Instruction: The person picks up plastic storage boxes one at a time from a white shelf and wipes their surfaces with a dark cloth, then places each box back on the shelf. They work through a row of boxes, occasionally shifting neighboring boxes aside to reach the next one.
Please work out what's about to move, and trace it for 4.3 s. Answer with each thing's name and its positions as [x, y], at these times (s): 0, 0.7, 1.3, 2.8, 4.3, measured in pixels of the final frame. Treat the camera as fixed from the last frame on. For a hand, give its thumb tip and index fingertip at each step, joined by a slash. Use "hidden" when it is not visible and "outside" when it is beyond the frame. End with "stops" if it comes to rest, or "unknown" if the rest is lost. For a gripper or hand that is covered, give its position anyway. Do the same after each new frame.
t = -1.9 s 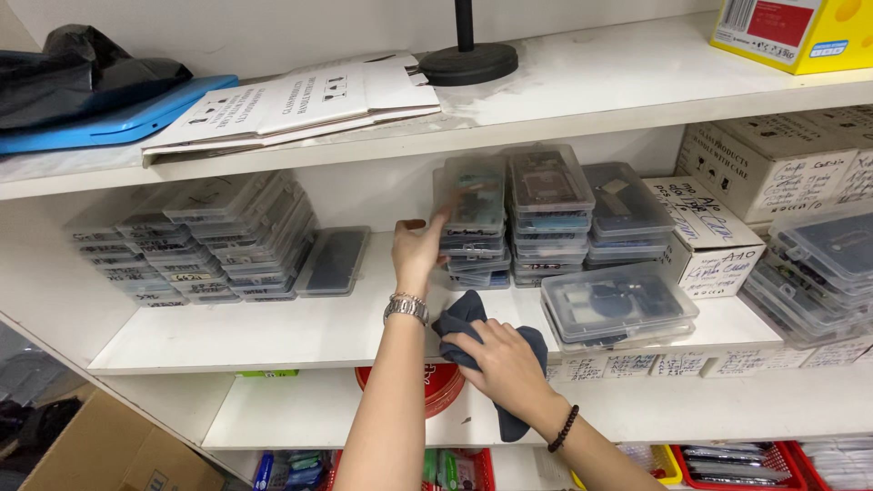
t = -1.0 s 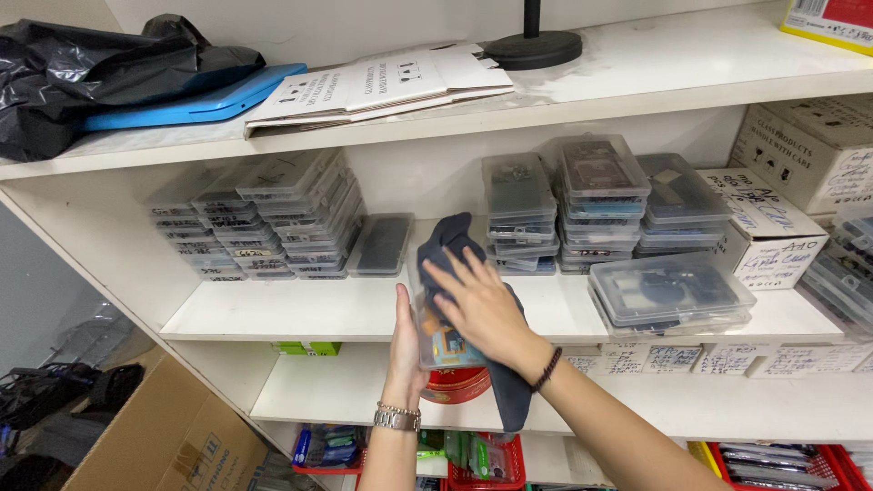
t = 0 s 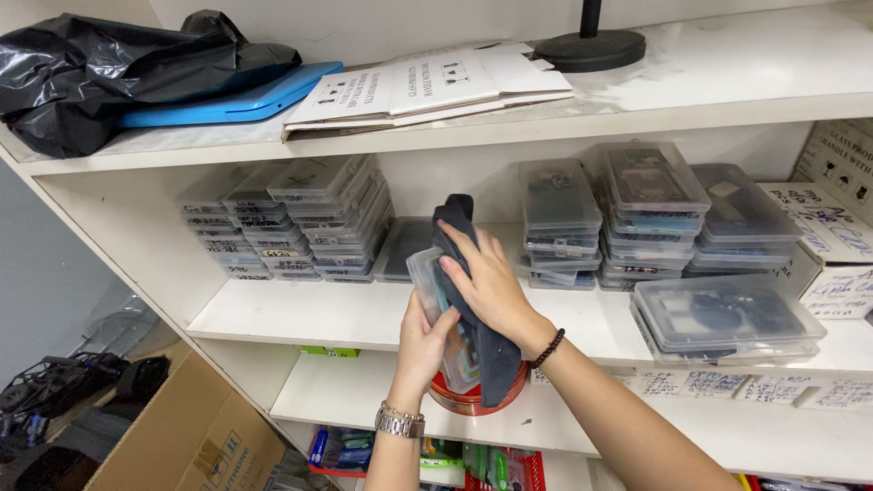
dark cloth: [480, 300] [513, 345] [570, 321] [536, 339] [513, 331]
clear box with light blue and orange parts: [447, 321] [444, 318] [430, 310] [409, 240] [409, 240]
clear box with iridescent blue phone part: [558, 195] [558, 195] [558, 195] [558, 195] [445, 342]
left hand: [455, 308]/[446, 287] [429, 305]/[428, 291] [411, 295]/[393, 287] [521, 213]/[514, 209] [414, 345]/[431, 328]
right hand: [454, 253]/[453, 222] [481, 329]/[488, 281] [485, 309]/[488, 298] [548, 352]/[535, 315] [507, 275]/[519, 251]

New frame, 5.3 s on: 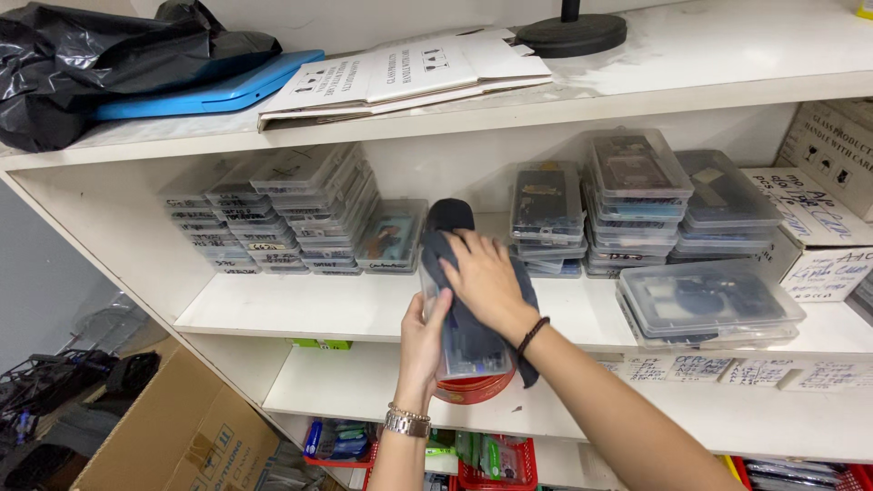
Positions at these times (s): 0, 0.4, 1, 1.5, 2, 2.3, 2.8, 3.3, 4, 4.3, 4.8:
dark cloth: [471, 280] [498, 304] [506, 298] [538, 338] [518, 310] [523, 311] [478, 312] [527, 307] [530, 296] [530, 296] [486, 297]
clear box with iridescent blue phone part: [464, 327] [450, 321] [479, 320] [485, 299] [484, 305] [495, 318] [504, 378] [413, 328] [410, 253] [397, 226] [390, 220]
left hand: [441, 292]/[442, 283] [448, 308]/[449, 297] [446, 277]/[463, 272] [452, 286]/[477, 279] [454, 294]/[476, 280] [475, 295]/[486, 294] [508, 337]/[498, 325] [391, 324]/[399, 311] [381, 245]/[375, 237] [396, 272]/[390, 245] [433, 248]/[432, 236]
right hand: [441, 263]/[446, 234] [461, 246]/[464, 230] [470, 296]/[479, 252] [532, 313]/[544, 296] [502, 343]/[500, 297] [504, 333]/[506, 292] [491, 335]/[482, 305] [488, 249]/[496, 235] [428, 257]/[432, 235] [410, 227]/[429, 219] [487, 299]/[495, 264]

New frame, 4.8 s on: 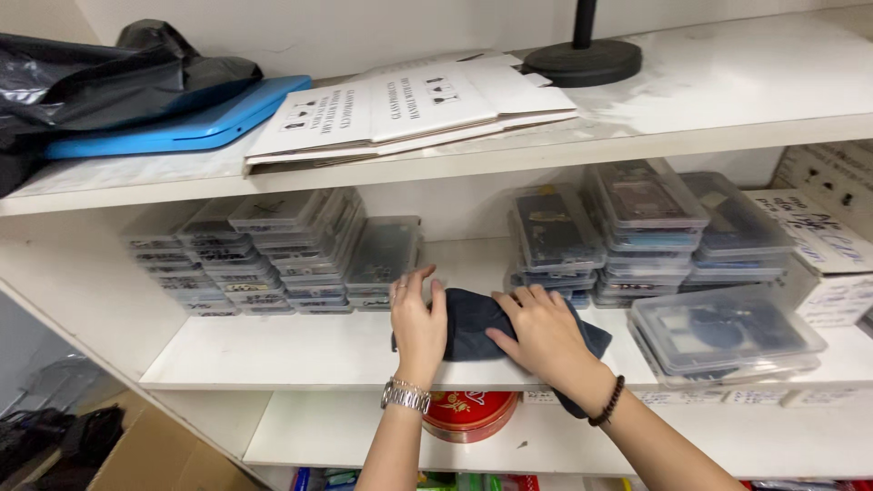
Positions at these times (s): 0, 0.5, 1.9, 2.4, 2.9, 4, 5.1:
dark cloth: [491, 331] [560, 365] [528, 377] [536, 372] [574, 334] [475, 373] [525, 343]
clear box with black and yellow phone part: [557, 226] [550, 233] [437, 384] [422, 335] [479, 345] [489, 428] [420, 281]
left hand: [435, 284]/[431, 270] [527, 241]/[513, 248] [373, 342]/[417, 336] [402, 335]/[396, 327] [449, 335]/[458, 328] [399, 348]/[449, 340] [340, 297]/[356, 287]
right hand: [495, 336]/[500, 297] [579, 363]/[593, 350] [483, 308]/[479, 288] [534, 316]/[534, 298] [576, 272]/[578, 256] [446, 406]/[427, 345] [443, 278]/[449, 261]

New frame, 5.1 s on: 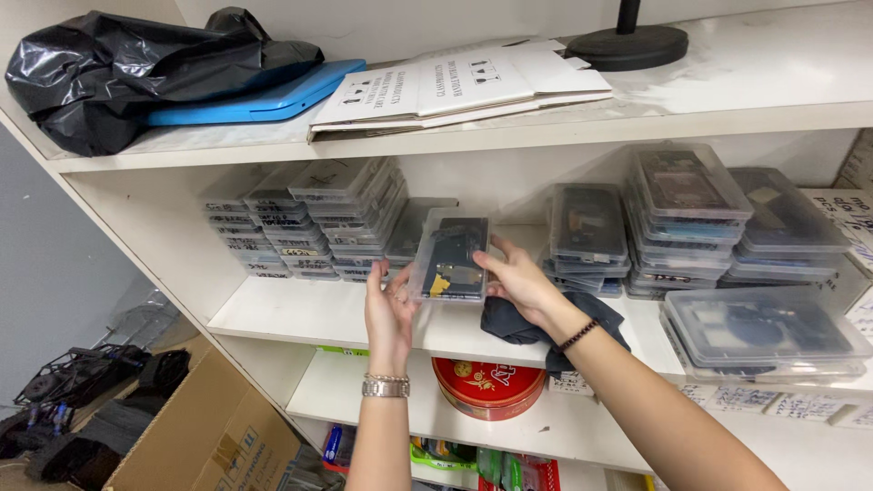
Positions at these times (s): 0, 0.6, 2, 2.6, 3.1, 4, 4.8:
dark cloth: [546, 325] [546, 325] [535, 287] [525, 282] [554, 276] [563, 301] [588, 264]
clear box with black and yellow phone part: [453, 256] [423, 218] [424, 225] stops
clear box with phone frame and orange strip: [588, 222] [588, 222] [522, 330] [521, 325] [515, 301] [526, 299] [444, 233]
left hand: [378, 266]/[394, 260] [427, 282]/[404, 242] [483, 294]/[505, 284] [516, 318]/[516, 285] [497, 310]/[500, 289] [510, 301]/[518, 287] [400, 256]/[390, 244]
right hand: [476, 256]/[482, 244] [436, 222]/[446, 210] [503, 294]/[517, 254] [505, 257]/[528, 217] [539, 231]/[557, 210] [547, 250]/[575, 224] [458, 239]/[476, 215]

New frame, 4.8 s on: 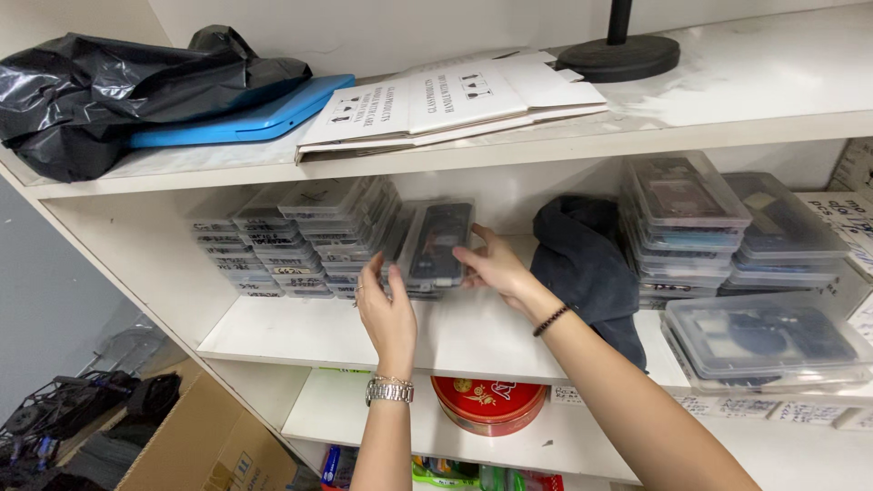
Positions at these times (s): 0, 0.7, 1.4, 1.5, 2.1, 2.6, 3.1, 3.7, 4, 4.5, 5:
dark cloth: [587, 273] [572, 278] [498, 278] [499, 282] [545, 372] [626, 399] [545, 298] [539, 283] [582, 297] [546, 363] [532, 302]
clear box with phone frame and orange strip: [439, 245] [416, 225] stops
clear box with plain dark phone panel: [595, 246] [595, 246] [595, 246] [595, 246] [595, 246] [588, 259] [526, 309] [468, 281] [495, 277] [514, 304] [523, 343]
left hand: [395, 271]/[384, 258] [425, 288]/[411, 258] [463, 309]/[463, 304] [463, 310]/[463, 307] [507, 274]/[508, 267] [557, 307]/[572, 266] [518, 301]/[512, 280] [469, 301]/[467, 288] [456, 302]/[463, 290] [470, 278]/[506, 273] [461, 292]/[497, 290]
right hand: [454, 251]/[471, 226] [538, 256]/[558, 204] [470, 271]/[481, 241] [467, 280]/[477, 249] [502, 385]/[509, 344] [597, 430]/[605, 385] [512, 300]/[551, 256] [490, 280]/[515, 231] [562, 256]/[571, 231] [522, 401]/[513, 345] [503, 312]/[508, 265]

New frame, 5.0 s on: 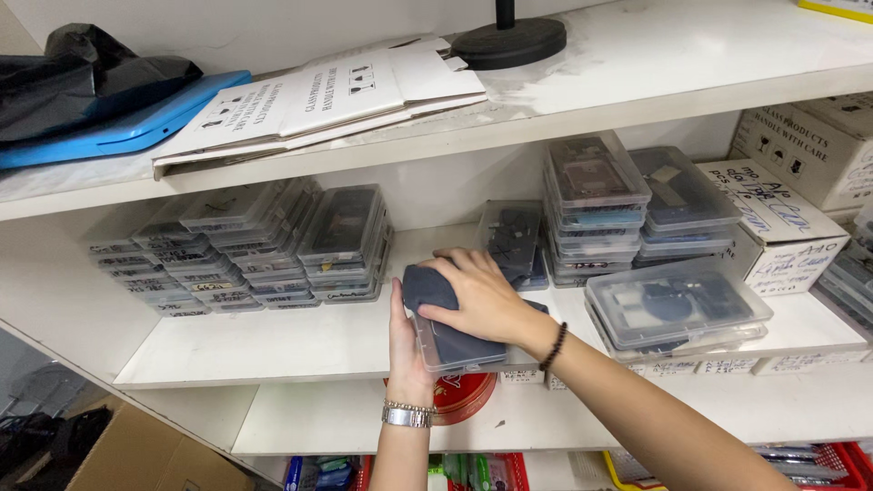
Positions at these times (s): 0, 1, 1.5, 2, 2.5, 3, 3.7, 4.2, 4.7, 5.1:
dark cloth: [443, 293] [414, 309] [451, 332] [451, 332] [451, 332] [451, 332] [563, 314] [446, 317] [499, 293] [481, 253]
clear box with plain dark phone panel: [457, 331] [377, 333] [395, 313] [415, 306] [348, 219] [337, 215] hidden hidden hidden hidden
clear box with small black parts and cables: [509, 239] [509, 239] [509, 239] [509, 239] [509, 239] [509, 239] [494, 252] [439, 327] [444, 320] [426, 306]
left hand: [395, 287]/[433, 280] [339, 320]/[368, 309] [362, 303]/[382, 292] [380, 288]/[402, 286] [355, 271]/[333, 237] [355, 264]/[324, 229] [458, 259]/[468, 259] [418, 303]/[432, 288] [414, 319]/[428, 303] [418, 315]/[408, 288]
right hand: [435, 303]/[437, 255] [416, 317]/[417, 269] [422, 365]/[426, 283] [461, 292]/[450, 269] [378, 217]/[383, 204] [383, 254]/[386, 224] [565, 300]/[576, 277] [433, 293]/[441, 253] [497, 253]/[494, 248] [481, 254]/[494, 232]

